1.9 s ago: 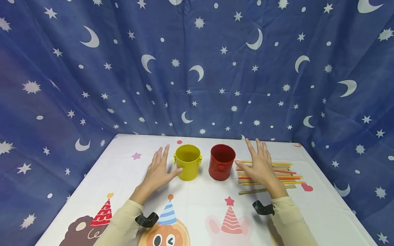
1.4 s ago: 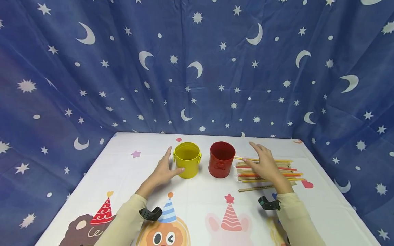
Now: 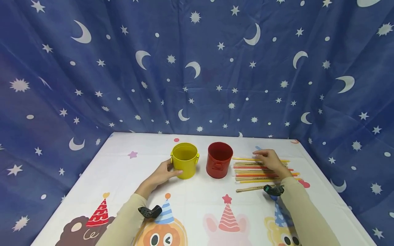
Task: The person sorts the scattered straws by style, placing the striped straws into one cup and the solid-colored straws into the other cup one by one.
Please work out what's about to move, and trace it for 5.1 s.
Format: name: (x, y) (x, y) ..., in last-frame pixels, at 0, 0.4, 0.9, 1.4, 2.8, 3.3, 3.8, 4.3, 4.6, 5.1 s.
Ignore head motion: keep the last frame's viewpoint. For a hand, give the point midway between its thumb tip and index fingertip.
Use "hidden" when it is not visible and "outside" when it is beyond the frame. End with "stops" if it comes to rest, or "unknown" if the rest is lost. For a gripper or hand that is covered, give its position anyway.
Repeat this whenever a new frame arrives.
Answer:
yellow wrapped straw: (261, 159) (261, 160) (261, 160) (265, 153) (253, 119) (245, 110) (230, 109) (209, 116) (196, 124) (186, 131)
right hand: (254, 154) (253, 158) (254, 160) (257, 151) (251, 119) (244, 111) (228, 111) (207, 119) (195, 125) (185, 133)

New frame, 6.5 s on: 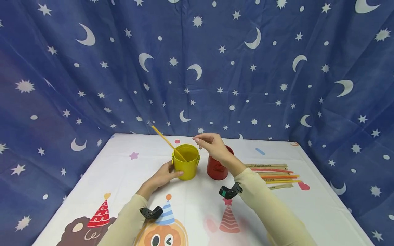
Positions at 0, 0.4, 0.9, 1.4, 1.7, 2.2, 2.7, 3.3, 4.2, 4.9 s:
right hand: (194, 140) (209, 143) (231, 147) (241, 149) (246, 150) (253, 152) (253, 164) (256, 170) (255, 170) (255, 167)

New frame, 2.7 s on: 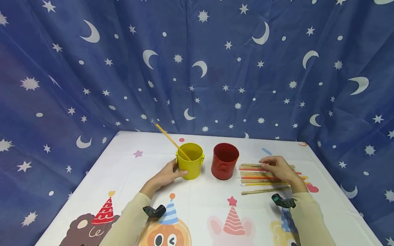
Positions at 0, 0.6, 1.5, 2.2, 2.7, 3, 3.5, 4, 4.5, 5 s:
red wrapped straw: (271, 171) (271, 170) (271, 171) (272, 168) (270, 163) (270, 162) (267, 159) (262, 151) (250, 143) (238, 130)
right hand: (259, 164) (262, 170) (261, 171) (261, 167) (260, 159) (260, 158) (260, 155) (259, 148) (248, 140) (238, 128)

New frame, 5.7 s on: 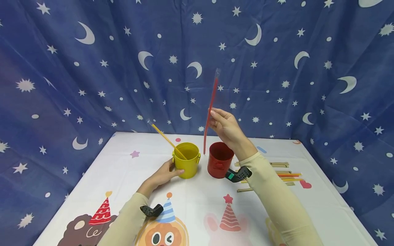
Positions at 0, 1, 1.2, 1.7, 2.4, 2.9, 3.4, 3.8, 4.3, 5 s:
red wrapped straw: (209, 115) (186, 122) (183, 127) (180, 131) (171, 143) stops
right hand: (209, 112) (184, 119) (182, 125) (179, 131) (179, 130) (185, 132) (202, 142) (222, 147) (241, 151) (249, 158)

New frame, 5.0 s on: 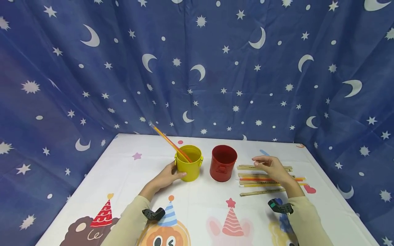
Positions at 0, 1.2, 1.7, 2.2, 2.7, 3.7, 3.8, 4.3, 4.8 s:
orange-yellow wrapped straw: (272, 179) (272, 178) (272, 178) (272, 178) (273, 172) (272, 161) (271, 160) (260, 154) (249, 140)
right hand: (252, 162) (255, 177) (257, 178) (257, 179) (258, 167) (262, 153) (262, 152) (260, 147) (252, 131)

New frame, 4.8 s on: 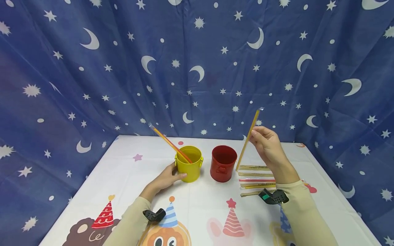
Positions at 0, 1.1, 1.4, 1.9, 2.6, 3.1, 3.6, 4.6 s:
orange-yellow wrapped straw: (247, 140) (206, 119) (197, 123) (186, 132) (179, 138) (178, 138) (174, 139) (174, 139)
right hand: (250, 131) (208, 110) (197, 115) (185, 126) (176, 134) (175, 133) (179, 132) (190, 144)

